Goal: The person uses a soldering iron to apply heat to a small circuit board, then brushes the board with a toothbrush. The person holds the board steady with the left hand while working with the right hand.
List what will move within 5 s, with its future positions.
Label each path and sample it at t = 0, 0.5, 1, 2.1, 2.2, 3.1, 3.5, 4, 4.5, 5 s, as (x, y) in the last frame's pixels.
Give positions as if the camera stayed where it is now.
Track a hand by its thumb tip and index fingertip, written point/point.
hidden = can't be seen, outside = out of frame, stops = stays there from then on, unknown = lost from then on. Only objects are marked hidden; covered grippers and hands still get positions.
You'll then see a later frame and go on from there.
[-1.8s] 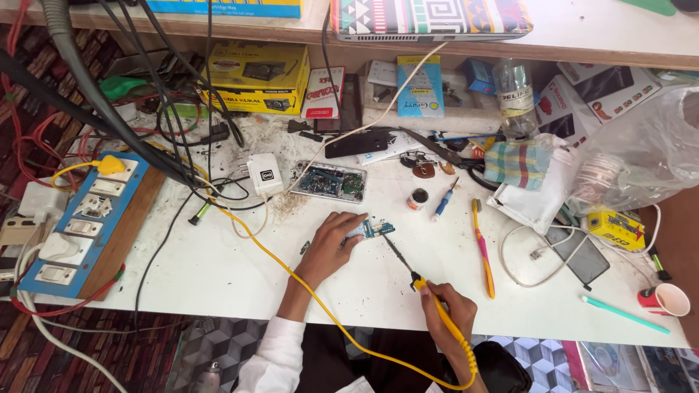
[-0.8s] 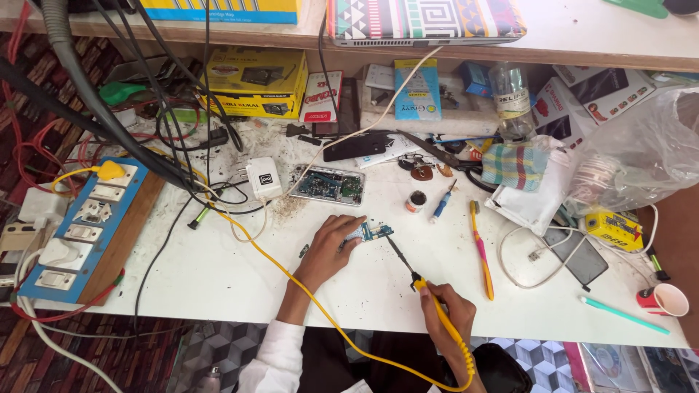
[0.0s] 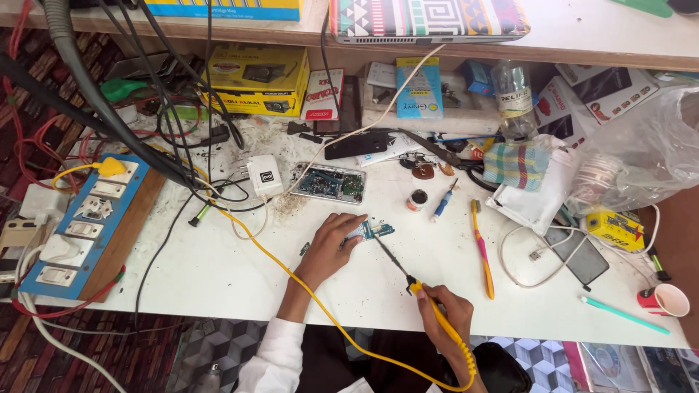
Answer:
right hand: (420, 289)/(425, 294) (424, 287)/(426, 291) (423, 287)/(425, 290) (405, 295)/(411, 287) (405, 296)/(410, 285) (410, 288)/(414, 289) (408, 290)/(413, 285) (423, 288)/(428, 296) stops

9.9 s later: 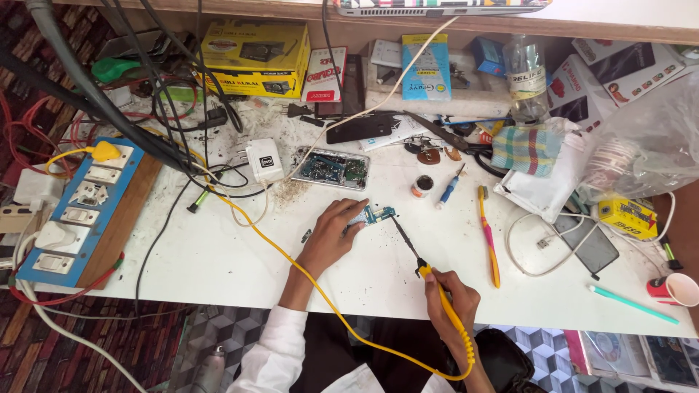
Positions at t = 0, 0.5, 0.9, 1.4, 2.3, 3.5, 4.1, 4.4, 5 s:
right hand: (429, 273)/(434, 282) (431, 275)/(436, 284) (430, 271)/(434, 282) (426, 272)/(431, 278) (429, 275)/(433, 283) (429, 274)/(433, 284) (419, 276)/(423, 277) stops

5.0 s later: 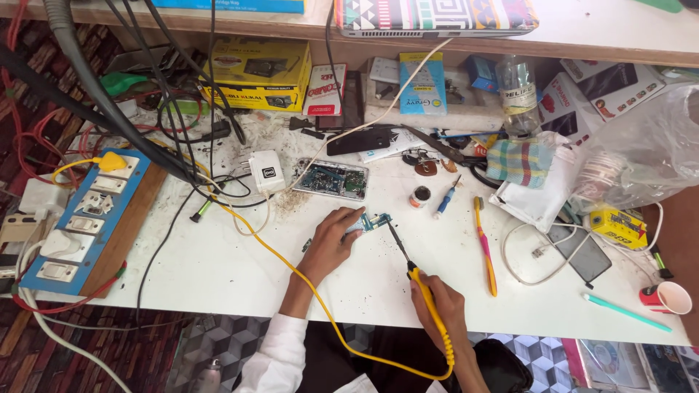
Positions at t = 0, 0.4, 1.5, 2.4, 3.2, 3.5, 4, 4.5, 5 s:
right hand: (414, 284)/(422, 280) (426, 281)/(431, 284) (426, 276)/(426, 281) stops

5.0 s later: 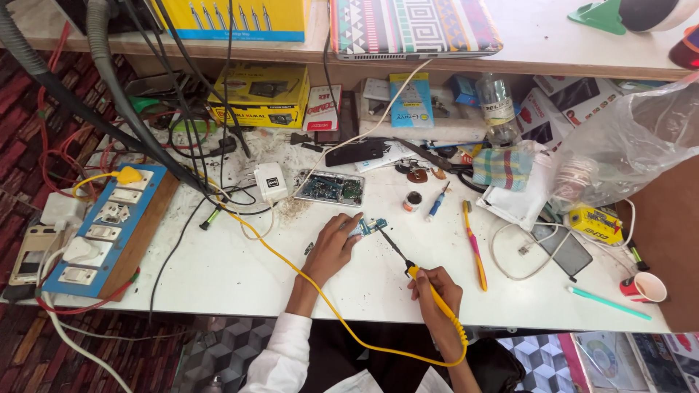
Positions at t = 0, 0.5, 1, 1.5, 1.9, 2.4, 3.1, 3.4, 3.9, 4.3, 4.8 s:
right hand: (420, 272)/(416, 280) (413, 274)/(411, 281) (411, 275)/(412, 284) (413, 275)/(412, 283) (412, 275)/(413, 283) (413, 276)/(412, 283) (408, 277)/(411, 287) (409, 278)/(411, 287) (412, 275)/(410, 283) (408, 277)/(409, 283) (402, 280)/(405, 282)

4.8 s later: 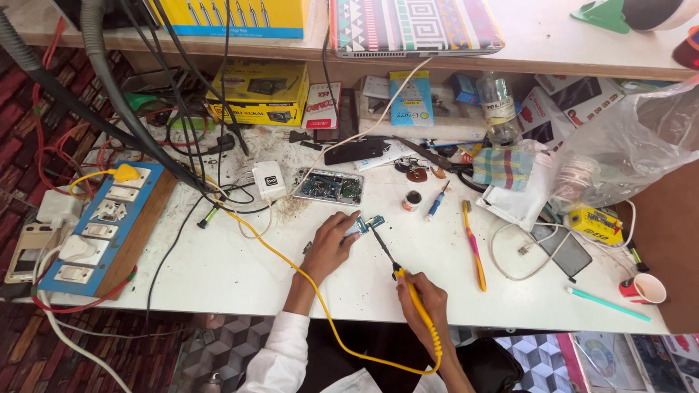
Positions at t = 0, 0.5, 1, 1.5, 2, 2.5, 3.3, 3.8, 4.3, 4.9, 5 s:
right hand: (400, 281)/(403, 282) (408, 278)/(410, 287) (406, 277)/(407, 286) (412, 273)/(408, 282) (408, 276)/(408, 278) (417, 272)/(413, 280) stops

